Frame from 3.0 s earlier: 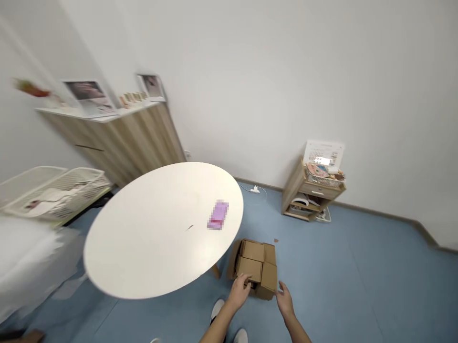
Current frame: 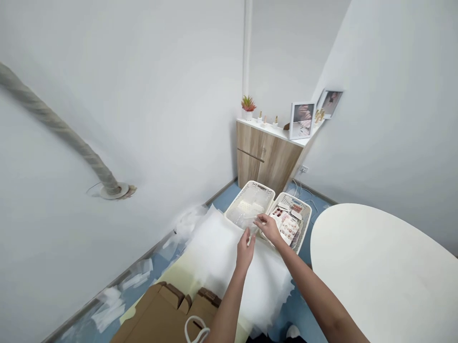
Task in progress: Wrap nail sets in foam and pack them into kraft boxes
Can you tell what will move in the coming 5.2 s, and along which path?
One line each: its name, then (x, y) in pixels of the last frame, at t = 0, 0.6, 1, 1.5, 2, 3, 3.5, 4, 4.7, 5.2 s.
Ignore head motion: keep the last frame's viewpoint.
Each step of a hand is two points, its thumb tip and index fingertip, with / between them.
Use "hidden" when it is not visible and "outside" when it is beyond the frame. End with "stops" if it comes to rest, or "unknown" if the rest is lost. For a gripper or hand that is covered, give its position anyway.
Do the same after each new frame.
clear hinged plastic case: (253, 229) (347, 261) (439, 309) (411, 319) (395, 314) stops
press-on nail set card: hidden hidden hidden hidden hidden (290, 219) (290, 219) (298, 214) (353, 261) (374, 299)
left hand: (255, 235)/(251, 227) (347, 259)/(333, 245) (427, 303)/(404, 284) (387, 300)/(381, 296) (371, 294)/(366, 287) (299, 245)/(298, 238) (295, 245)/(295, 239) (294, 244)/(291, 230) (352, 270)/(350, 252) (368, 302)/(375, 293)
right hand: (255, 221)/(255, 220) (356, 272)/(345, 258) outside/(432, 302) (441, 334)/(433, 336) (424, 330)/(413, 320) (309, 224)/(304, 219) unknown

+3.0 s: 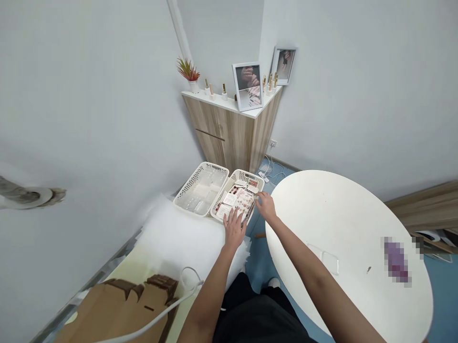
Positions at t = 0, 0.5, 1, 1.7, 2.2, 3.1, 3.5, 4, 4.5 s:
press-on nail set card: (245, 198) (245, 198) (249, 191) (292, 225) (313, 250) (313, 249) (313, 252) (321, 257) (322, 260)
left hand: (246, 221)/(246, 215) (243, 221)/(244, 215) (243, 220)/(240, 208) (291, 233)/(290, 218) (307, 254)/(313, 245) (308, 254)/(314, 243) (308, 250)/(310, 245) (308, 259)/(310, 253) (316, 276)/(324, 264)

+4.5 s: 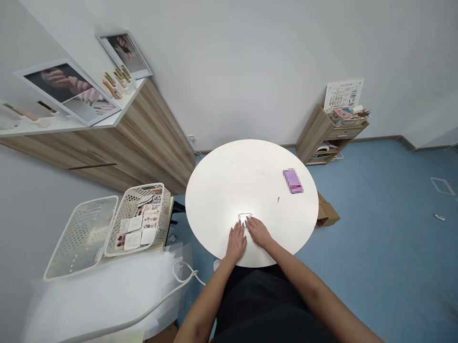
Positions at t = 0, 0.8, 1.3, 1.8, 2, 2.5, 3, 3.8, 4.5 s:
clear hinged plastic case: (245, 220) (245, 205) (247, 187) stops
press-on nail set card: (245, 220) (245, 205) (247, 187) stops
white foam sheet: hidden hidden hidden (133, 286) (133, 286) (133, 286) (133, 286) (128, 292) (214, 230)
left hand: (243, 236)/(245, 223) (242, 222)/(241, 210) (230, 223)/(233, 215) (176, 269)/(176, 262) (154, 301)/(143, 298) (153, 322)/(148, 308) (147, 336)/(142, 321) (133, 331)/(139, 326) (220, 253)/(222, 240)
right hand: (251, 229)/(244, 222) (249, 217)/(244, 206) (251, 196)/(248, 186) (210, 226)/(204, 217) (189, 251)/(180, 244) (166, 304)/(151, 297) (165, 304)/(157, 303) (153, 309)/(150, 308) (248, 228)/(239, 227)

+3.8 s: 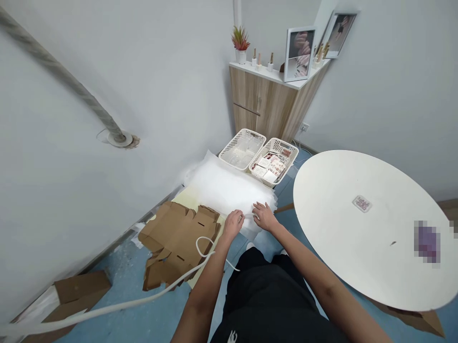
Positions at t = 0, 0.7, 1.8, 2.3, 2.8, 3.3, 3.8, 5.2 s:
clear hinged plastic case: (362, 204) (362, 204) (362, 204) (362, 198) (361, 200) (358, 220) (346, 222) (345, 229)
press-on nail set card: (362, 204) (362, 204) (362, 204) (362, 198) (361, 200) (358, 220) (346, 222) hidden
white foam sheet: (236, 193) (306, 206) (326, 203) (324, 205) (331, 208) (338, 211) (335, 212) (336, 223)
left hand: (243, 217)/(245, 218) (312, 227)/(318, 219) (328, 214)/(331, 206) (337, 232)/(330, 211) unknown
right hand: (255, 216)/(251, 214) (351, 231)/(342, 224) (329, 232)/(327, 227) (360, 211)/(361, 203) (362, 204)/(368, 196) (360, 226)/(365, 214) (350, 230)/(352, 217) (359, 230)/(363, 236)

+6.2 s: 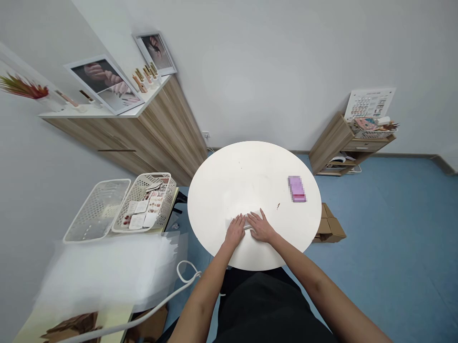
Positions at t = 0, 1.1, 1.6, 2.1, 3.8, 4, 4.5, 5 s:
white foam sheet: (245, 217) (247, 216) (251, 216) (243, 217) (240, 218) (242, 213) (244, 208) (245, 206)
left hand: (240, 230)/(246, 217) (240, 218)/(238, 216) (238, 225)/(240, 215) (249, 232)/(251, 219) unknown
right hand: (251, 230)/(244, 219) (259, 216)/(260, 218) (266, 217)/(269, 212) (255, 218)/(257, 213) (247, 226)/(244, 212) (247, 226)/(245, 209) (247, 224)/(247, 205) (252, 217)/(246, 207)

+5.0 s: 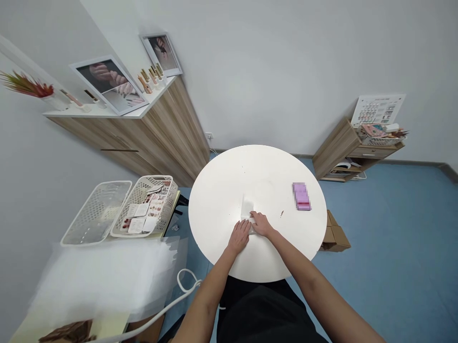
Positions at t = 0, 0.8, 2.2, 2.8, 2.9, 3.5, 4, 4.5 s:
flat kraft box blank: outside outside outside outside outside outside outside (169, 233)
left hand: (247, 235)/(252, 223) (246, 209)/(248, 202) outside outside outside outside outside (134, 304)/(150, 279)
right hand: (255, 224)/(248, 214) (255, 226)/(247, 212) (152, 318)/(142, 307) outside outside outside outside (171, 263)/(172, 259)

